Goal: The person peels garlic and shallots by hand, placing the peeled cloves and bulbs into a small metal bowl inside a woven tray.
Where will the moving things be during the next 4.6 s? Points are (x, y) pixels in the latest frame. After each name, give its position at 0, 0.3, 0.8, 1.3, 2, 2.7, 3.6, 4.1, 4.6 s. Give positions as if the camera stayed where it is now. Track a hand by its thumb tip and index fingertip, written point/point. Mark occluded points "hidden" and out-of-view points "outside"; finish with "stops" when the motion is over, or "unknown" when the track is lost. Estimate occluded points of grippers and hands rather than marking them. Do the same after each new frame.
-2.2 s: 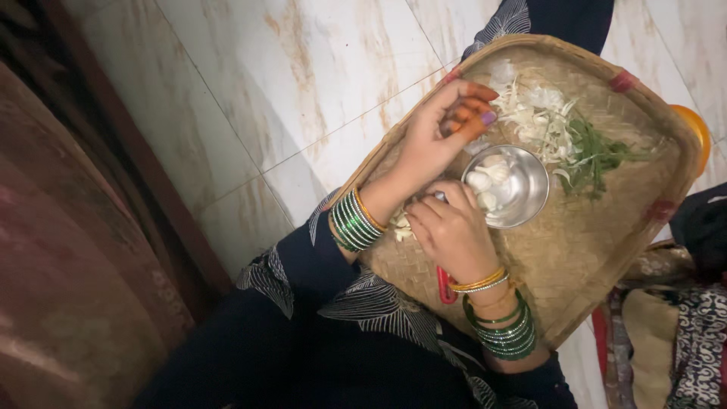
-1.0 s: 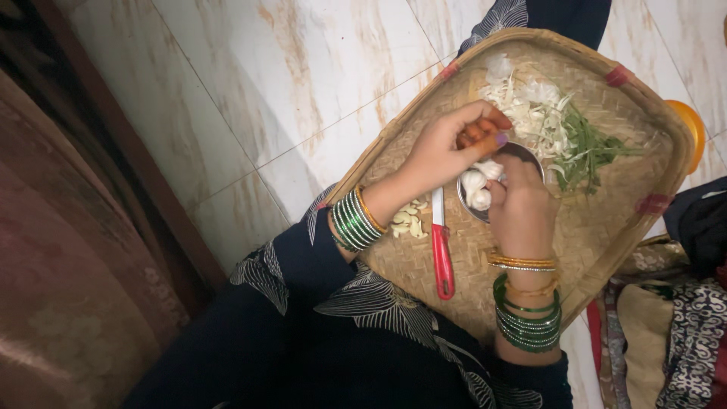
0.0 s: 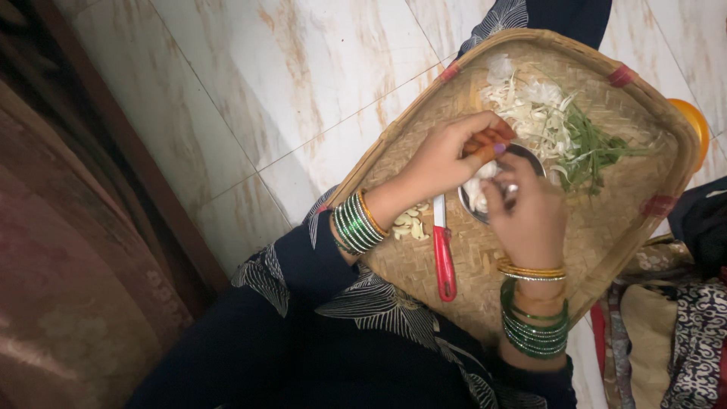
small steel bowl: (501, 184) (501, 184) (502, 187) (496, 217) (489, 214) stops
white garlic bulb: (476, 185) (476, 185) (481, 183) (476, 222) (493, 186) (504, 173) (509, 169) (522, 168) (519, 174)
left hand: (496, 149)/(512, 133) (493, 155)/(514, 137) (479, 127)/(495, 116) (475, 172)/(487, 148) (501, 158)/(509, 147) (514, 177)/(516, 167) (511, 187)/(524, 161) (511, 175)/(524, 153) (513, 184)/(516, 160)
right hand: (492, 176)/(503, 158) (471, 198)/(494, 168) (479, 202)/(488, 159) (472, 237)/(472, 211) (486, 201)/(502, 172) (488, 194)/(522, 164) (508, 185)/(535, 161) (514, 186)/(532, 157) (510, 190)/(527, 157)

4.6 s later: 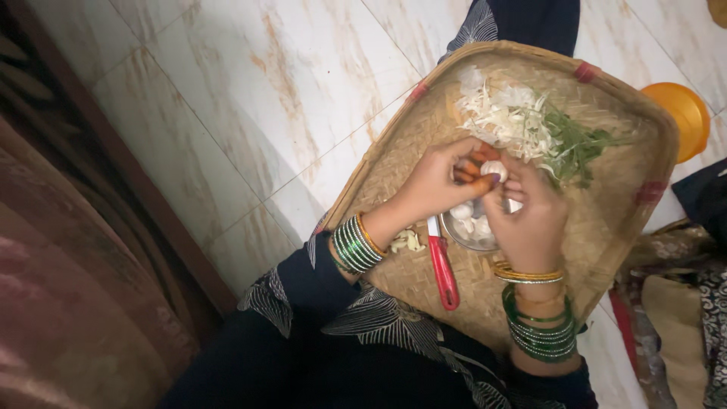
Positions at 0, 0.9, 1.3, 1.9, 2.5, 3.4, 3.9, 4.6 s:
white garlic bulb: (494, 172) (488, 174) (492, 171) (496, 205) stops
garlic clove: hidden hidden hidden (527, 160) (492, 159) (493, 169) stops
left hand: (494, 181)/(495, 157) (487, 182)/(489, 167) (495, 174)/(492, 159) (500, 186)/(512, 167) (490, 165)/(498, 147) (487, 173)/(488, 158) (489, 177)/(492, 162) (491, 169)/(499, 156)
right hand: (492, 187)/(502, 153) (505, 186)/(505, 171) (505, 186)/(508, 155) (529, 171)/(534, 151) (502, 177)/(505, 166) (504, 185)/(511, 177) (502, 188)/(504, 177) (532, 173)/(537, 170)

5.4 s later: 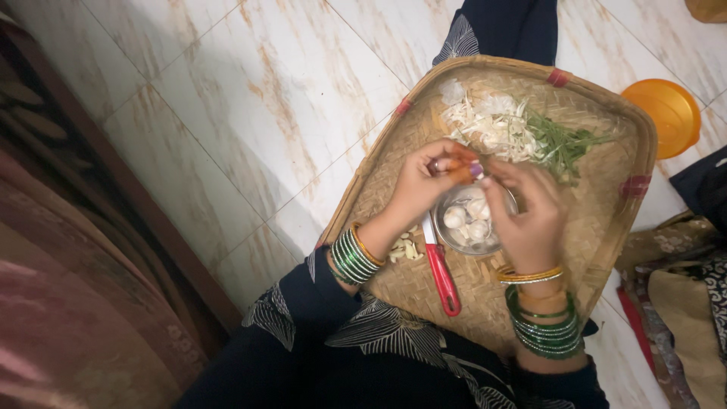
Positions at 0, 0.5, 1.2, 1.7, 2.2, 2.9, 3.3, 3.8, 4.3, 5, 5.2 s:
garlic clove: (478, 173) (483, 170) (484, 177) (482, 179) (483, 182) (482, 182) (486, 180) (491, 182) (511, 171) (488, 169) (487, 169)
left hand: (471, 173)/(475, 159) (472, 175)/(479, 161) (475, 181)/(475, 172) (473, 184)/(471, 174) (476, 186)/(474, 176) (477, 185)/(471, 178) (478, 186)/(474, 180) (482, 195)/(480, 184) (461, 160)/(453, 157) (471, 172)/(471, 160) (471, 171)/(471, 157)
right hand: (494, 176)/(496, 163) (489, 178)/(496, 162) (484, 187)/(488, 175) (482, 189)/(490, 176) (485, 190)/(495, 180) (486, 189)/(493, 182) (492, 186)/(498, 179) (502, 181)/(501, 173) (519, 178)/(522, 161) (486, 181)/(499, 165) (485, 182)/(499, 166)

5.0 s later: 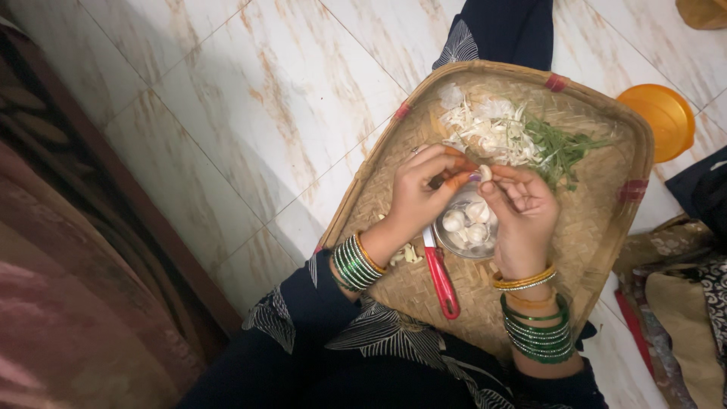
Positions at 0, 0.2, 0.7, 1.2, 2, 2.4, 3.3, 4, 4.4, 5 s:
garlic clove: (485, 173) (484, 172) (482, 174) (482, 174) (508, 170) (485, 170) (481, 173) stops
right hand: (483, 185)/(496, 169) (483, 185)/(496, 170) (482, 186)/(494, 173) (481, 186)/(493, 172) (513, 179)/(520, 161) (485, 182)/(495, 164) unknown

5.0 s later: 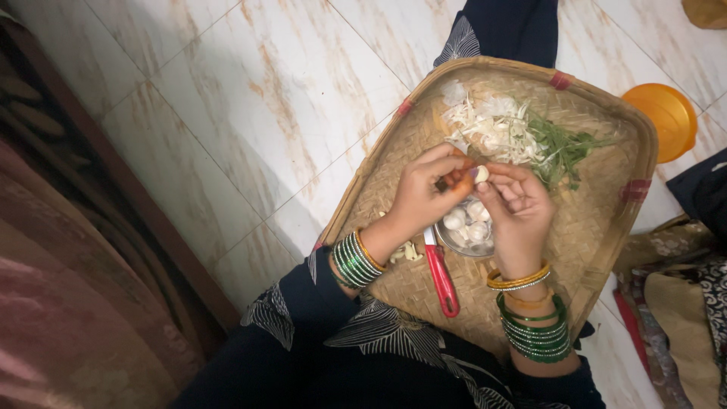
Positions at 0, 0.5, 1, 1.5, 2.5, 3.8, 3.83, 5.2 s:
left hand: (473, 178)/(475, 165) (473, 178)/(475, 165) (472, 180)/(477, 164) (475, 181)/(473, 170) (454, 152)/(452, 144) (472, 177)/(478, 168) stops

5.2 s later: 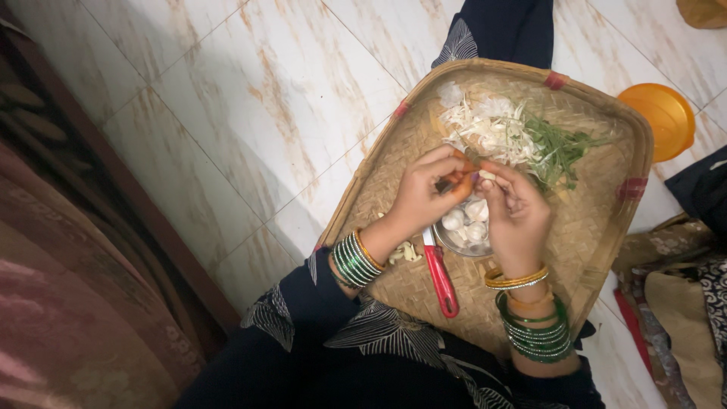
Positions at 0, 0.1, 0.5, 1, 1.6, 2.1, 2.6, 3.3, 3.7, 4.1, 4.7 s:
garlic clove: (486, 175) (486, 175) (491, 174) (509, 169) (495, 172) (488, 176) (487, 186) (487, 193) (487, 188) (486, 182) (512, 171)
left hand: (473, 181)/(475, 170) (472, 182)/(472, 171) (472, 183)/(472, 171) (453, 159)/(453, 152) (447, 156)/(453, 145) (475, 180)/(482, 163) (477, 187)/(477, 177) (478, 196)/(473, 182) (476, 191)/(473, 179) (475, 188)/(470, 177) (453, 163)/(454, 153)
right hand: (485, 184)/(486, 162) (487, 182)/(487, 164) (493, 178)/(491, 163) (506, 176)/(507, 159) (499, 174)/(491, 156) (499, 180)/(490, 170) (498, 181)/(492, 175) (493, 187)/(488, 184) (496, 183)/(489, 178) (494, 185)/(489, 173) (523, 177)/(521, 166)

